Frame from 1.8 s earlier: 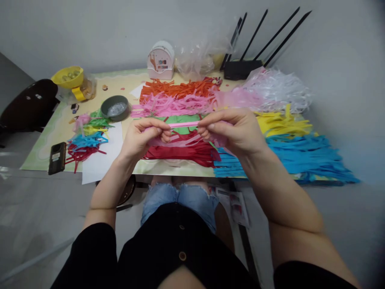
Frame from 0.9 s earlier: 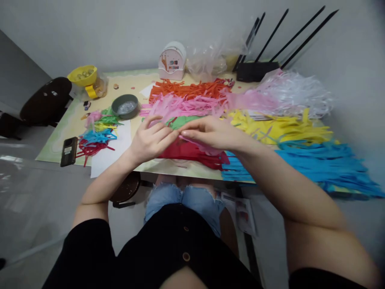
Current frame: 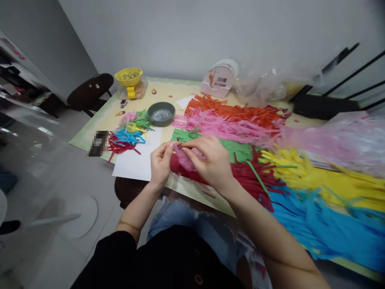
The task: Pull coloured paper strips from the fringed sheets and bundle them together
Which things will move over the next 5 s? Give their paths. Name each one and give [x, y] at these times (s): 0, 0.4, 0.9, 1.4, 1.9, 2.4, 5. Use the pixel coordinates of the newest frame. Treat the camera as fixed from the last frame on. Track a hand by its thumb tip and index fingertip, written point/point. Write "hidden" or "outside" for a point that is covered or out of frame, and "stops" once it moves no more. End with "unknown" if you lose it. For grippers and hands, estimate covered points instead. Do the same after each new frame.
pink fringed paper sheet: [185, 157] [170, 175] [161, 148] [160, 149] [169, 149] [185, 159] [124, 117]
left hand: [176, 144]/[182, 148] [170, 141]/[166, 155] [158, 122]/[159, 130] [156, 122]/[155, 126] [173, 125]/[172, 128] [202, 137]/[196, 140] [203, 105]/[201, 104]
right hand: [183, 148]/[179, 147] [168, 145]/[166, 148] [165, 114]/[164, 116] [166, 113]/[165, 115] [173, 126]/[171, 126] [199, 139]/[197, 137] unknown

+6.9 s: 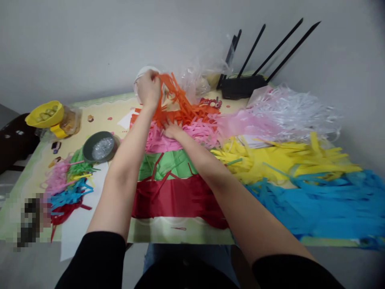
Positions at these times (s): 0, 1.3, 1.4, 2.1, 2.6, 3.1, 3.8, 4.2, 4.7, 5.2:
orange fringed paper sheet: [171, 98] [184, 228] [185, 234] outside [192, 244] [195, 263] outside [197, 287] outside [189, 245]
left hand: [152, 78]/[158, 75] [158, 232]/[151, 221] [156, 233]/[153, 222] outside/[157, 257] [157, 250]/[149, 244] [144, 272]/[159, 236] outside/[140, 278] outside/[148, 267] outside/[143, 276] [162, 264]/[156, 245]
right hand: [161, 129]/[162, 121] [201, 227]/[206, 220] [209, 235]/[210, 221] unknown

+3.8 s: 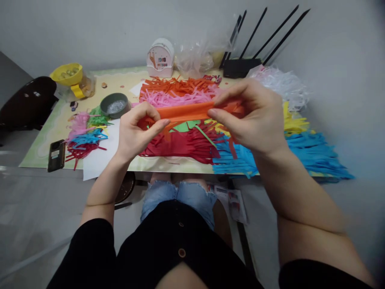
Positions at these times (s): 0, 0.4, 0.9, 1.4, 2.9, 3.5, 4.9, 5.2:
orange fringed paper sheet: [186, 112] [186, 114] [184, 119] [183, 119] [167, 131] [139, 134] [112, 127] [119, 127]
left hand: [171, 120]/[156, 125] [170, 118]/[161, 119] [163, 117]/[157, 127] [168, 122]/[163, 125] [160, 130]/[159, 127] [125, 127]/[131, 123] [102, 108]/[103, 111] [112, 109]/[114, 112]
right hand: [207, 110]/[212, 109] [207, 113]/[208, 113] [209, 116]/[205, 118] [201, 119]/[200, 117] [164, 130]/[163, 132] [118, 126]/[124, 127] [105, 107]/[109, 107] [108, 109]/[116, 111]

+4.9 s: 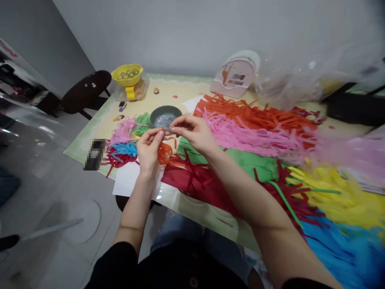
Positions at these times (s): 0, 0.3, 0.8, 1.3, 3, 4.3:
orange fringed paper sheet: [165, 150] [178, 157] [191, 162] [204, 176] [136, 133] [124, 122]
orange fringed paper sheet: [253, 116] [253, 116] [253, 116] [253, 116] [253, 116] [261, 108]
left hand: [167, 131]/[163, 131] [186, 143]/[182, 143] [209, 162]/[206, 162] [224, 175]/[218, 173] [138, 118]/[131, 120] [250, 117]/[246, 120]
right hand: [169, 129]/[170, 127] [186, 147]/[185, 142] [211, 167]/[208, 159] [233, 186]/[220, 169] [236, 163]/[227, 157] [267, 118]/[263, 120]

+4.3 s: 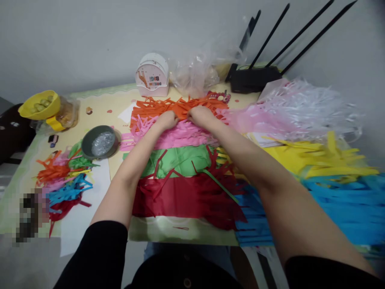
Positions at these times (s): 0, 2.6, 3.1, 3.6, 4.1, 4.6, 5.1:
orange fringed paper sheet: [182, 109] [181, 235] hidden hidden outside hidden hidden
left hand: [177, 119]/[177, 121] [136, 198]/[139, 188] outside/[160, 257] unknown
right hand: [189, 117]/[189, 118] [240, 220]/[230, 214] unknown

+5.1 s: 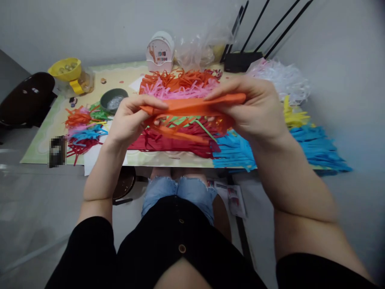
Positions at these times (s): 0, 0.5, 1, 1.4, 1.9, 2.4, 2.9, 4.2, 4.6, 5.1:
orange fringed paper sheet: [186, 107] [183, 112] [183, 115] [182, 110] [179, 112] [182, 114] [180, 114] [152, 137] [122, 143] [96, 143]
left hand: [162, 105]/[160, 108] [162, 111]/[153, 126] [172, 117]/[162, 116] [161, 109]/[162, 114] [159, 103]/[153, 118] [169, 119]/[165, 117] [164, 114]/[162, 117] [145, 133]/[142, 131] [114, 139]/[119, 132] [71, 126]/[81, 132]
right hand: [202, 104]/[205, 101] [210, 111]/[206, 120] [197, 115]/[200, 110] [201, 107]/[196, 106] [204, 108]/[197, 113] [197, 115]/[196, 113] [196, 115]/[194, 112] [144, 138]/[148, 140] [110, 140]/[112, 140] [103, 99]/[105, 103]

